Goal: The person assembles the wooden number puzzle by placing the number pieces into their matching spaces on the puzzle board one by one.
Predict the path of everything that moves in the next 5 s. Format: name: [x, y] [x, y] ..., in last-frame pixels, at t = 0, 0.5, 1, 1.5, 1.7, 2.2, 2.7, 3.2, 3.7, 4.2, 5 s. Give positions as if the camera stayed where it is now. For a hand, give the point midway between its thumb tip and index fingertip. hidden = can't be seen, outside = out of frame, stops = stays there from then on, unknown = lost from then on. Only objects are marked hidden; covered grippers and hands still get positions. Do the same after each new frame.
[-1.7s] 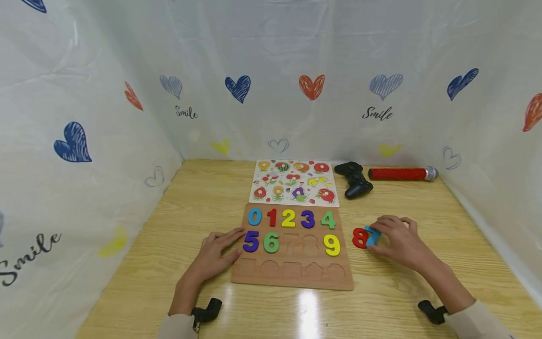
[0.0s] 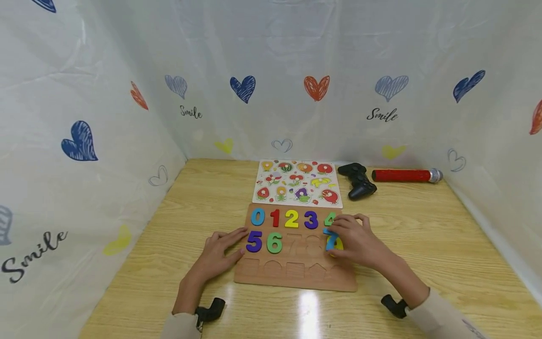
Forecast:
blue number 7 piece: [331, 240] [320, 240] [310, 241] [302, 242] [300, 243] [294, 242] stops
right hand: [326, 244] [314, 245] [304, 246] [295, 248] [293, 248] [288, 248] [296, 244] [314, 245] [325, 246] [338, 245] [354, 243]

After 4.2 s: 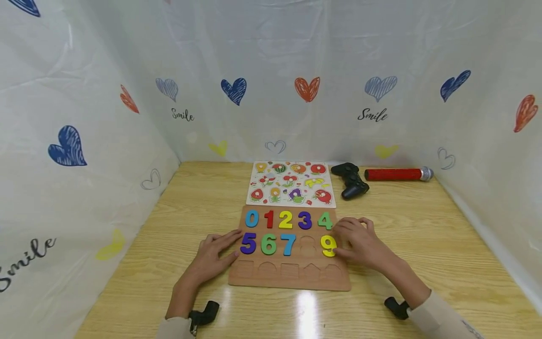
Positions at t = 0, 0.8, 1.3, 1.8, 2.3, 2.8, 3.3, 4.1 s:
red number 8 piece: [357, 237] [358, 239] [358, 238] [357, 238] [351, 238] [341, 238] [329, 239] [314, 244]
right hand: [331, 244] [348, 242] [354, 242] [354, 243] [348, 243] [338, 243] [326, 244] [310, 248]

